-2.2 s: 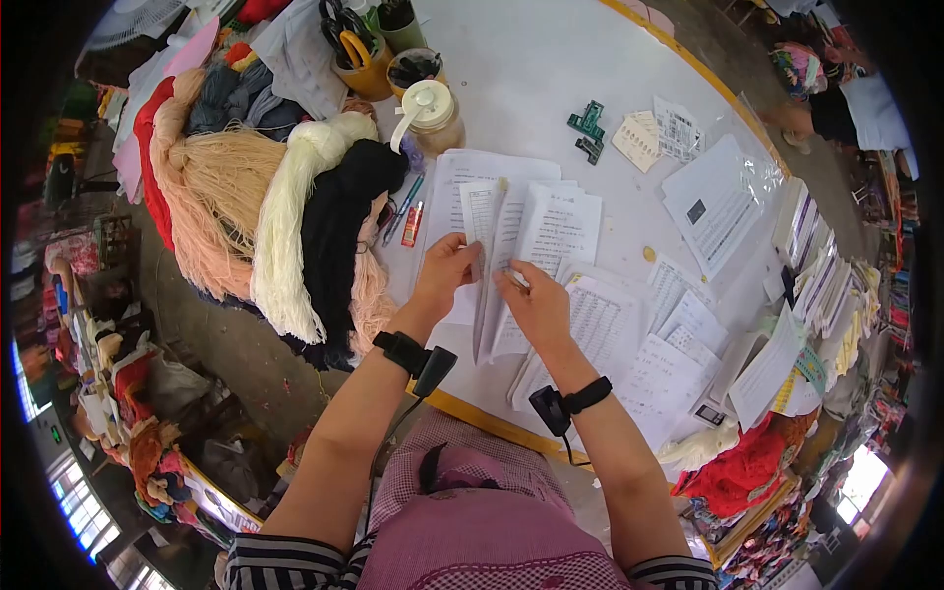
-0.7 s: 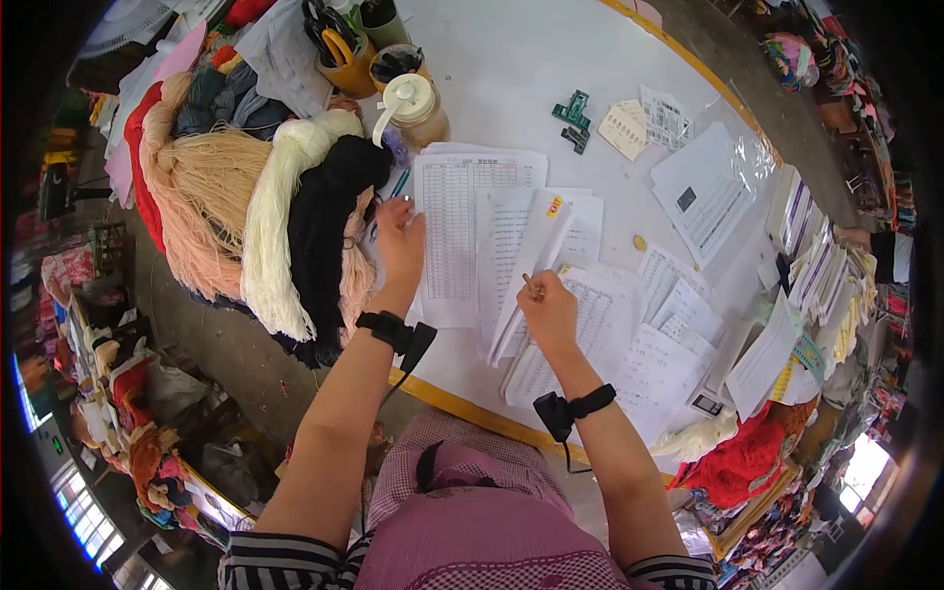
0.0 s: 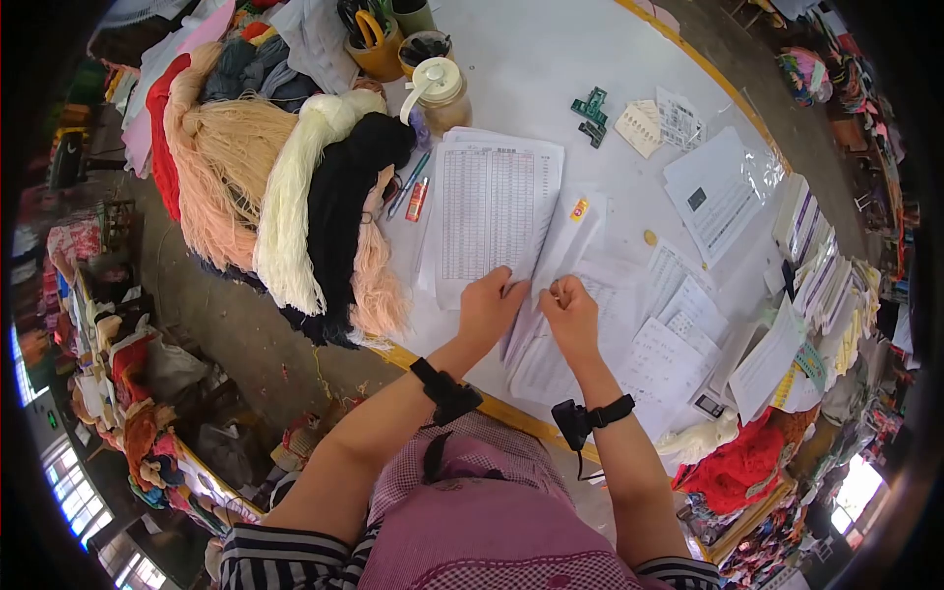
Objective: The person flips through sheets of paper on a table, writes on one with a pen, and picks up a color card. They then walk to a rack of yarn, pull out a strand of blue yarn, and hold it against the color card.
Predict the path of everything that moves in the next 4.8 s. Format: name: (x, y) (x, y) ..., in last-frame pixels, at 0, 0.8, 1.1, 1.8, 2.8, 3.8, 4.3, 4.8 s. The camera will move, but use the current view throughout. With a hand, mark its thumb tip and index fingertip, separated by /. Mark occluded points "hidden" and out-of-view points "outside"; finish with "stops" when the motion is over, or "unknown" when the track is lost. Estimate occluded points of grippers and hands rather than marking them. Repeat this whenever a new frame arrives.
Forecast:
slim pen: (558, 294) (541, 312) (550, 309) hidden (563, 296) (530, 266) (511, 247) hidden
stack of papers with dense handwriting: (558, 263) (566, 269) (575, 265) (580, 268) (565, 269) (537, 235) (536, 223) (549, 241)
printed table sheet: (496, 218) (499, 225) (499, 225) (499, 225) (493, 222) (476, 209) (471, 207) (448, 205)
left hand: (523, 283)/(503, 288) (531, 290)/(531, 292) (538, 302)/(534, 290) (537, 331)/(550, 297) (444, 263)/(433, 257) (427, 253)/(430, 245) (426, 249)/(427, 244) (420, 231)/(419, 228)
right hand: (545, 293)/(553, 298) (531, 307)/(546, 295) (541, 310)/(553, 302) (550, 306)/(554, 311) (549, 292)/(561, 314) (518, 266)/(532, 285) (508, 253)/(519, 267) (561, 317)/(583, 300)

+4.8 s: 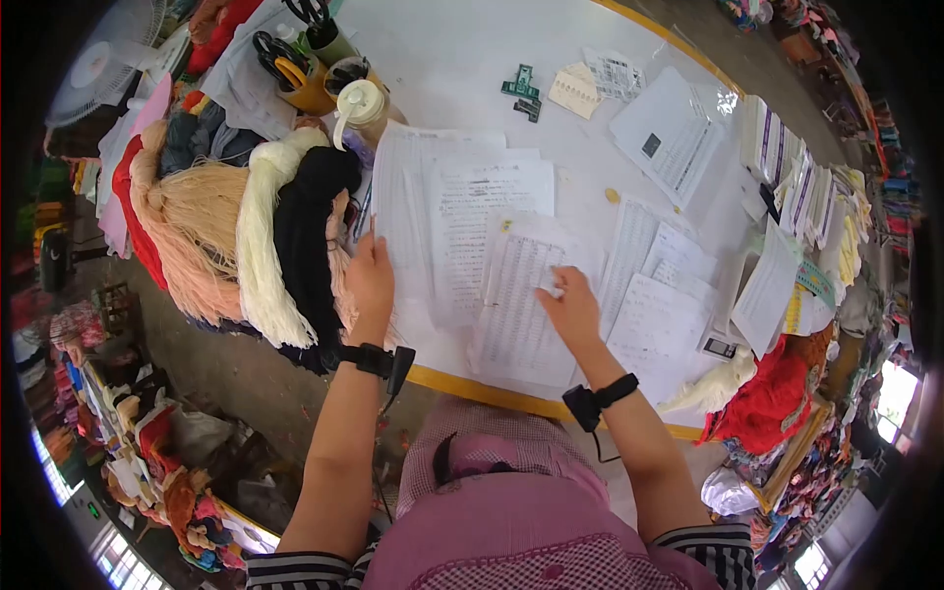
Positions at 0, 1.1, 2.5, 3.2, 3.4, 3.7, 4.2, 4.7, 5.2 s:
slim pen: hidden (593, 292) (615, 310) hidden hidden hidden hidden hidden hidden
stack of papers with dense handwriting: (487, 206) (487, 206) (487, 206) (487, 206) (497, 252) (495, 243) (476, 237) (478, 236) (493, 236)
printed table sheet: (401, 214) (526, 296) (544, 302) (575, 279) (599, 286) (592, 283) (580, 275) (576, 273) (569, 275)
bundle of printed forms: (528, 302) (549, 325) (567, 342) (589, 297) (610, 297) hidden hidden hidden hidden
left hand: (383, 245)/(383, 243) (474, 315)/(471, 309) (500, 298)/(499, 282) (508, 306)/(503, 287) (450, 263)/(426, 242) (452, 266)/(422, 248) (438, 250)/(412, 229) (446, 242)/(416, 225) (465, 244)/(452, 235)
right hand: (538, 294)/(556, 272) (582, 295)/(590, 312) (594, 328)/(592, 321) (601, 327)/(607, 322) (624, 325)/(624, 319) (618, 325)/(617, 321) (611, 312)/(613, 307) (607, 310)/(611, 312) (601, 312)/(605, 308)

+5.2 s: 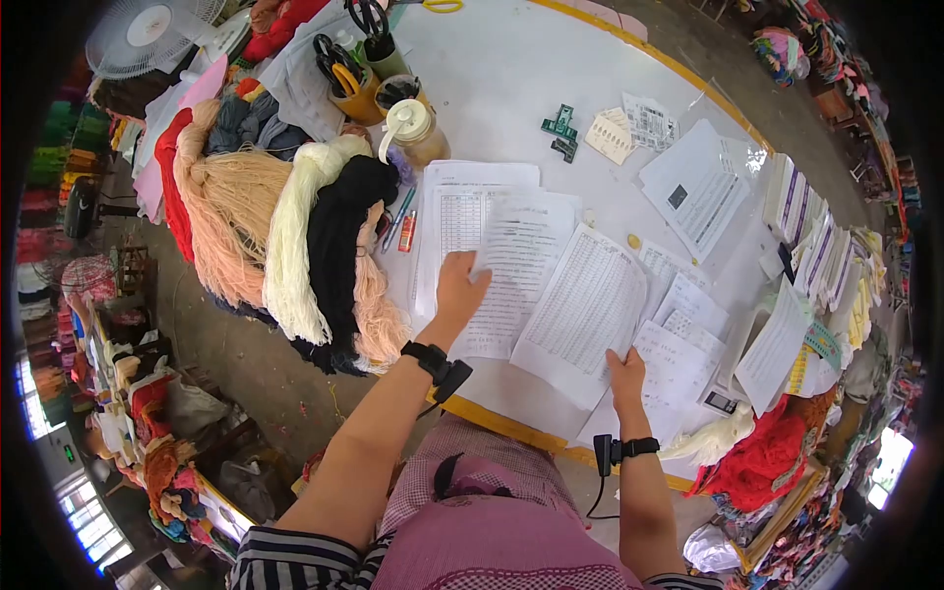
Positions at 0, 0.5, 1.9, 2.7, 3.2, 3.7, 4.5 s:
slim pen: hidden hidden hidden hidden hidden (634, 311) (529, 274)
stack of papers with dense handwriting: (516, 265) (491, 265) (444, 261) (464, 271) (472, 270) (453, 265) (443, 290)
printed table sheet: (583, 314) (586, 315) (595, 301) (614, 278) (598, 280) (585, 277) (509, 196)
yellow card: hidden hidden (447, 167) (447, 167) (447, 167) (427, 167) (380, 190)
left hand: (488, 271)/(477, 260) (456, 267)/(437, 250) (393, 264)/(392, 244) (420, 275)/(415, 262) (423, 259)/(419, 236) (402, 263)/(395, 244) (404, 294)/(400, 267)
right hand: (609, 354)/(613, 350) (609, 356)/(615, 347) (609, 344)/(612, 339) (618, 324)/(622, 321) (621, 321)/(626, 320) (610, 313)/(614, 309) (517, 276)/(514, 286)

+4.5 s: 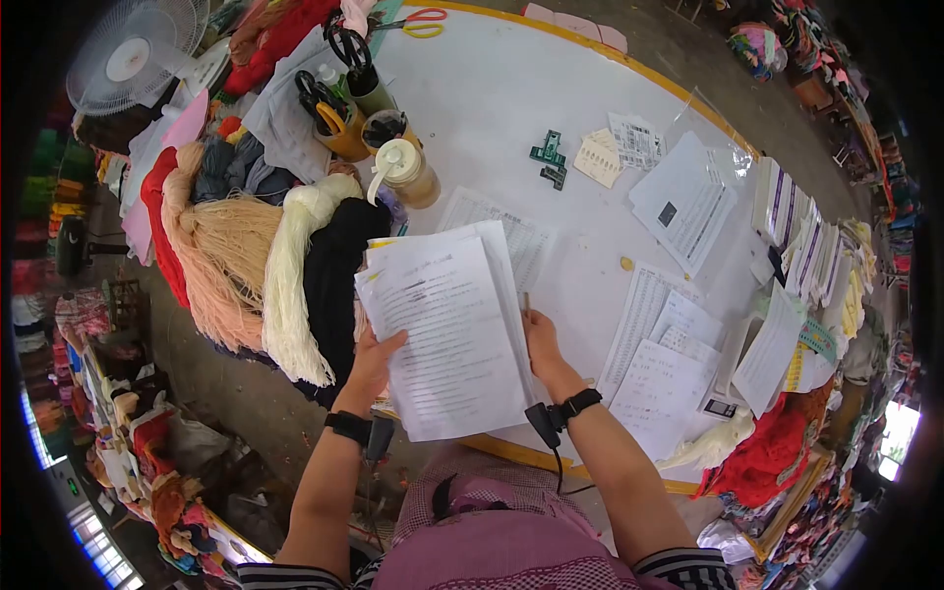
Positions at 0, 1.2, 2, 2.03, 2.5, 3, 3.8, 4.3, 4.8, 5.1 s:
slim pen: (527, 305) (576, 308) (583, 342) (584, 342) (588, 336) (596, 341) (661, 375) (691, 390) (690, 370) (684, 357)
stack of papers with dense handwriting: (445, 333) (483, 299) (535, 305) (534, 305) (540, 297) (548, 303) (502, 299) stops
printed table sheet: (501, 229) (457, 244) (457, 244) (457, 244) (438, 250) (435, 234) hidden hidden hidden hidden
yellow card: (378, 245) (386, 258) (462, 279) (462, 279) (471, 258) (468, 250) (500, 197) stops
printed table sheet with red marks: (640, 313) (640, 313) (640, 313) (640, 313) (640, 313) (640, 313) (640, 313) (650, 327) (600, 319) (577, 316)
note sheet with blue writing: (687, 317) (687, 317) (687, 317) (687, 317) (687, 317) (687, 317) (687, 317) (687, 317) (687, 317) (687, 284)
left hand: (405, 336)/(399, 308) (441, 333)/(427, 314) (439, 271)/(423, 244) (440, 274)/(422, 248) (421, 281)/(405, 267) (446, 268)/(436, 270) (488, 305)/(497, 289) (616, 347)/(609, 328) (565, 324)/(551, 324) (543, 332)/(528, 322)
right hand: (515, 308)/(512, 318) (560, 328)/(567, 314) (557, 353)/(556, 338) (557, 352)/(556, 338) (562, 344)/(562, 332) (569, 352)/(567, 335) (629, 376)/(648, 366) (664, 404)/(698, 397) (664, 382)/(699, 373) (660, 371)/(693, 361)

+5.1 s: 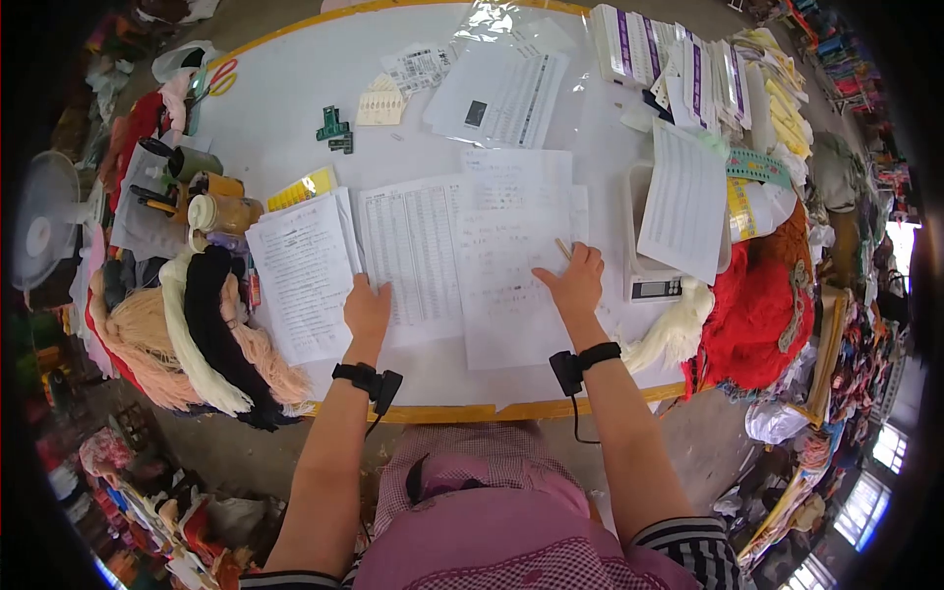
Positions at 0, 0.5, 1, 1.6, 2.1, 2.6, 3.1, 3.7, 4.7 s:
slim pen: (563, 249) (583, 269) (587, 285) (590, 309) (602, 306) (600, 301) (587, 277) (569, 242) (579, 266)
handwritten note sheet: (515, 288) (517, 286) (518, 295) (523, 299) (532, 292) (532, 284) (535, 281) stops
left hand: (385, 288)/(370, 285) (464, 292)/(458, 276) (463, 283)/(464, 288) (463, 284)/(465, 298) (466, 300)/(466, 303) (481, 305)/(476, 307) (480, 298)/(465, 317) (484, 305)/(474, 310) (484, 302)/(475, 309)
right hand: (540, 275)/(577, 249) (552, 299)/(593, 275) (570, 297)/(585, 302) (569, 321)/(582, 321) (578, 318)/(587, 314) (581, 309)/(587, 304) (606, 305)/(605, 304) (567, 246)/(565, 240) (578, 278)/(579, 271)

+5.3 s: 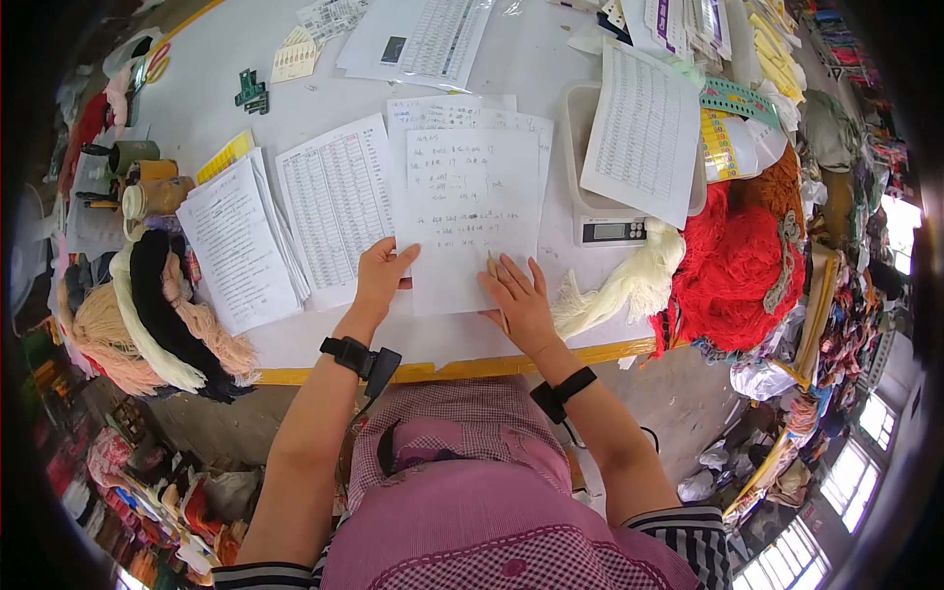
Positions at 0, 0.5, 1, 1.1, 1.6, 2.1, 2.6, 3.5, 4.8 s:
slim pen: (494, 270) (502, 255) (502, 250) (496, 249) (545, 231) (537, 256) (557, 264) (562, 270) (552, 255)
handwritten note sheet: (470, 220) (472, 205) (469, 198) (468, 197) (455, 200) (443, 210) (471, 222) (479, 214) (471, 214)
note sheet with blue writing: (445, 109) (428, 108) (420, 102) (411, 105) (381, 135) (361, 161) (382, 208) (343, 202) hidden
left hand: (417, 246)/(418, 250) (415, 248)/(417, 256) (404, 239)/(412, 248) (401, 246)/(406, 249) (405, 248)/(402, 236) (390, 261)/(392, 260) (378, 270)/(374, 267) (317, 270)/(319, 262) (379, 272)/(363, 238)
right hand: (485, 312)/(485, 276) (495, 292)/(494, 259) (498, 286)/(493, 253) (492, 287)/(489, 250) (516, 252)/(536, 226) (506, 251)/(520, 235) (538, 254)/(547, 247) (541, 259)/(546, 259) (530, 256)/(539, 244)

